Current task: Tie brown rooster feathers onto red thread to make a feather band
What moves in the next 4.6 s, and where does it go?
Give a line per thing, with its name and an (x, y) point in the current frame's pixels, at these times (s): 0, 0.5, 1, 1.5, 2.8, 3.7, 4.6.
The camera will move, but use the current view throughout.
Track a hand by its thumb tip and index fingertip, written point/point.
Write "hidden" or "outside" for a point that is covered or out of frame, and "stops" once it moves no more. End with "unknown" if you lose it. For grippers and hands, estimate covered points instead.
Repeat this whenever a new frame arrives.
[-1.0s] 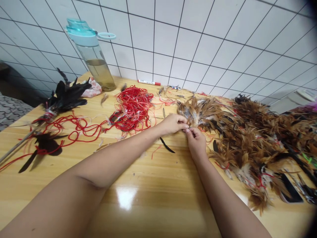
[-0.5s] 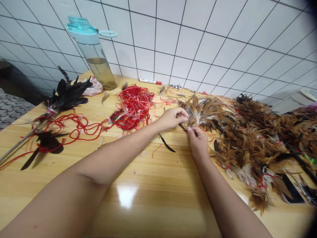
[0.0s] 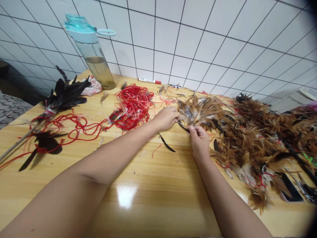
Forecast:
left hand: (177, 120)/(179, 121) (179, 119)/(180, 120) (181, 121)/(181, 123) (184, 122)/(183, 123) (175, 115)/(177, 117) (182, 121)/(182, 124) (182, 111)/(185, 110)

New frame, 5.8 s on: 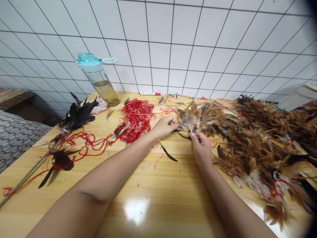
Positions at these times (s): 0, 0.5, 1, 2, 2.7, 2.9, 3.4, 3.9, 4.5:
left hand: (178, 126)/(176, 127) (186, 135)/(185, 133) (186, 133)/(186, 132) (180, 129)/(180, 130) (180, 133)/(181, 132) (182, 137)/(182, 136) (181, 130)/(181, 132) (182, 131)/(182, 133) (182, 133)/(183, 135)

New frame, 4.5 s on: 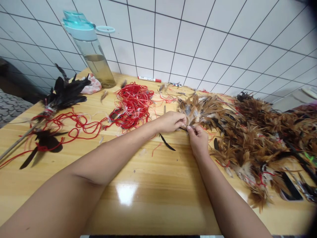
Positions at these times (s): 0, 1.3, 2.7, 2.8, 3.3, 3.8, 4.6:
left hand: (182, 124)/(184, 126) (186, 122)/(184, 124) (176, 123)/(177, 123) (177, 121)/(178, 122) (181, 120)/(181, 122) (183, 123)/(182, 125) (174, 124)/(175, 125)

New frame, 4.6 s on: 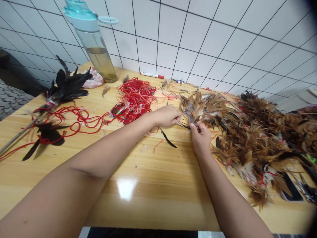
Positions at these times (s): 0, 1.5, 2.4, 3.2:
left hand: (176, 121)/(177, 123) (176, 106)/(178, 106) (191, 118)/(188, 117) (191, 122)/(189, 121)

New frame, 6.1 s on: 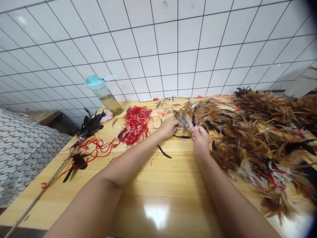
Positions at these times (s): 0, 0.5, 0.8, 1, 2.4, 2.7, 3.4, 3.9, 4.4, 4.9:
small bunch of brown feathers: (198, 116) (195, 116) (193, 116) hidden (192, 116) (193, 117) (190, 118) stops
left hand: (178, 127)/(180, 127) (175, 121)/(174, 122) (177, 120)/(176, 121) (182, 124)/(180, 125) (187, 129)/(184, 129) (184, 130)/(183, 129) (180, 133)/(183, 133) (177, 132)/(182, 131) (178, 125)/(181, 120) (181, 126)/(182, 127)

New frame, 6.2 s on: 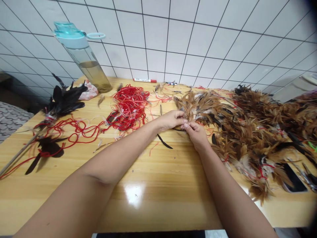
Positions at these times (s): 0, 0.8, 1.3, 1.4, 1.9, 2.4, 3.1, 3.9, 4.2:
left hand: (192, 123)/(185, 123) (181, 115)/(179, 115) (174, 126)/(174, 126) (173, 124)/(173, 125) (186, 117)/(184, 115) (191, 118)/(184, 117) (179, 114)/(180, 114) (181, 115)/(184, 116) (183, 114)/(186, 116)
right hand: (183, 124)/(182, 128) (190, 119)/(190, 125) (195, 117)/(193, 124) (195, 118)/(192, 125) (191, 119)/(189, 125) (189, 120)/(186, 124) (190, 119)/(189, 122) stops

